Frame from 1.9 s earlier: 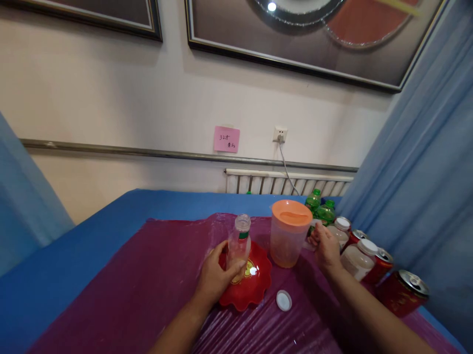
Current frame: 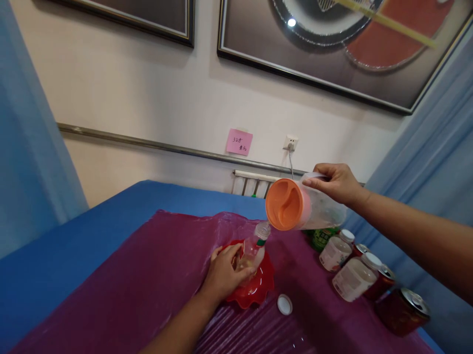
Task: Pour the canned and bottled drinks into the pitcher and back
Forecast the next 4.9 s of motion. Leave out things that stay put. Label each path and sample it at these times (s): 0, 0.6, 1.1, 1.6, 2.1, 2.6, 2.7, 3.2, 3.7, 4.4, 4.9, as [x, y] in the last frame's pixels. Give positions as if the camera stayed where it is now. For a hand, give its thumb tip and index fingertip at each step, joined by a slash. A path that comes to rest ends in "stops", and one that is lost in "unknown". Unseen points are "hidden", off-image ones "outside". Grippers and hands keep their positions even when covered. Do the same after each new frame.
translucent plastic pitcher: [319, 208] [322, 206] [329, 203] [330, 202] [331, 200] [333, 199] [333, 199] [334, 200] stops
orange pitcher lid: [285, 205] [286, 203] [290, 201] [291, 200] [292, 197] [293, 197] [292, 197] [293, 197] stops
right hand: [301, 182]/[324, 186] [303, 179]/[328, 184] [308, 176]/[334, 181] [310, 174]/[335, 179] stops

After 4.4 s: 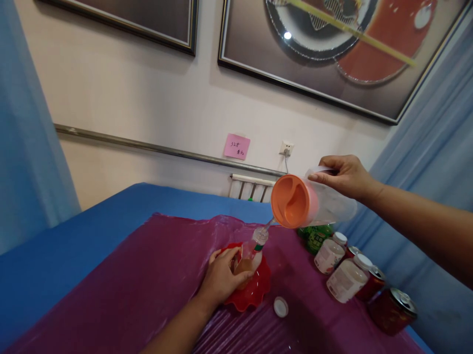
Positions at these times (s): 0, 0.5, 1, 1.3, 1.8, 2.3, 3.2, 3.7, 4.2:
translucent plastic pitcher: [329, 203] [329, 204] [327, 204] [325, 204] [323, 205] [320, 206] [310, 210] [300, 213] [288, 214]
orange pitcher lid: [290, 202] [290, 203] [289, 203] [287, 205] [285, 206] [283, 210] [277, 218] [271, 221] [268, 224]

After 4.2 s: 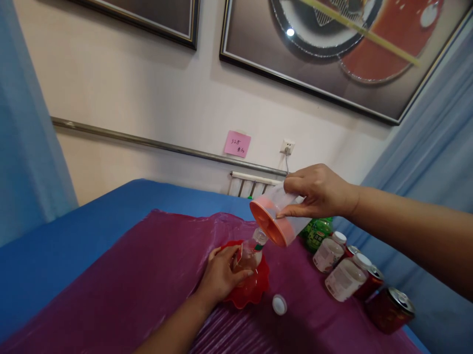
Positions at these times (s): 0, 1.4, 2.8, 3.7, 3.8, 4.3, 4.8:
white bottle cap: [279, 305] [279, 305] [284, 261] [259, 232] stops
translucent plastic pitcher: [290, 211] [290, 232] [295, 236] stops
orange pitcher lid: [268, 222] [286, 205] [295, 218] stops
right hand: [280, 219]/[298, 202] [313, 208]/[316, 223] [281, 266]/[280, 255] [254, 237]/[255, 227] [255, 237]/[255, 227] [259, 238]/[251, 227] [251, 237]/[254, 224]

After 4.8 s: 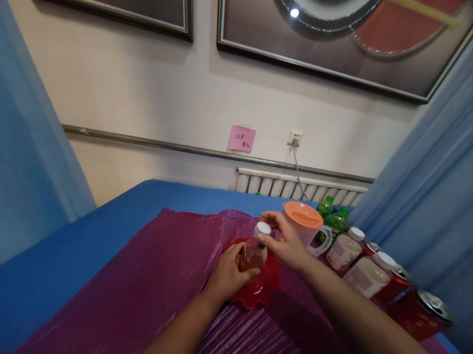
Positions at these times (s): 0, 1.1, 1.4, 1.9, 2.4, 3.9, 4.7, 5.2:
clear plastic bottle with green neck label: [255, 253] [257, 253] [257, 254] [255, 252] [256, 253] [327, 262] [401, 307] [401, 310]
white bottle cap: [263, 229] [264, 231] [264, 230] [262, 229] [263, 231] [372, 233] [434, 286] [430, 287]
left hand: [256, 272]/[252, 249] [257, 272]/[253, 252] [257, 272]/[254, 250] [257, 272]/[253, 251] [257, 271]/[252, 248] [248, 245]/[245, 232] [246, 244]/[243, 233] [224, 226]/[220, 224]
right hand: [257, 236]/[260, 221] [263, 236]/[258, 225] [257, 238]/[263, 224] [263, 235]/[268, 213] [266, 232]/[268, 214] [335, 247]/[336, 234] [402, 281]/[409, 286] outside

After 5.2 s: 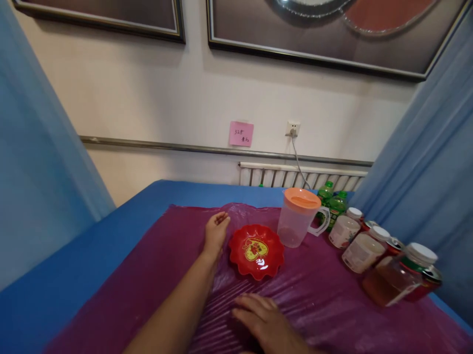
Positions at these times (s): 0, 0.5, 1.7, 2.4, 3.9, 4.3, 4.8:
translucent plastic pitcher: [296, 222] [296, 222] [296, 222] [296, 222] [296, 222] [296, 222] [288, 213]
left hand: [229, 214]/[226, 213] [200, 200]/[198, 202] [267, 267]/[263, 266] [260, 238]/[256, 208] [232, 191]/[210, 168] [205, 224]/[199, 217] [205, 216]/[198, 208]
right hand: outside/[233, 314] outside/[215, 315] unknown

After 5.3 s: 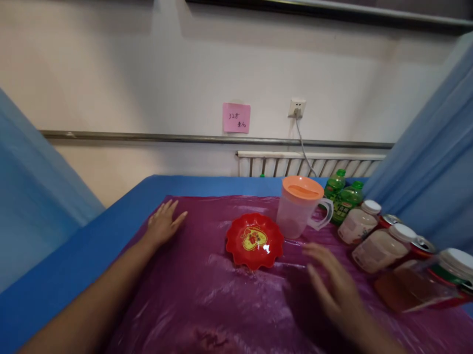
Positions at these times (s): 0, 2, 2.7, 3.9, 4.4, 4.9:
clear plastic bottle with green neck label: [421, 285] [421, 285] [421, 285] [421, 285] [411, 272] [422, 307]
white bottle cap: [458, 262] [458, 262] [458, 262] [458, 262] [447, 247] outside
translucent plastic pitcher: [297, 213] [304, 209] [328, 237] [322, 233] stops
orange pitcher lid: [303, 188] [311, 182] [341, 204] hidden [173, 261] [173, 261]
left hand: [184, 214]/[176, 204] [307, 184]/[301, 188] [335, 205]/[331, 208] unknown
right hand: [312, 270]/[305, 253] [330, 198]/[317, 212] [361, 220]/[355, 242] [374, 284]/[381, 265] [396, 275]/[415, 267] [414, 324]/[413, 291]

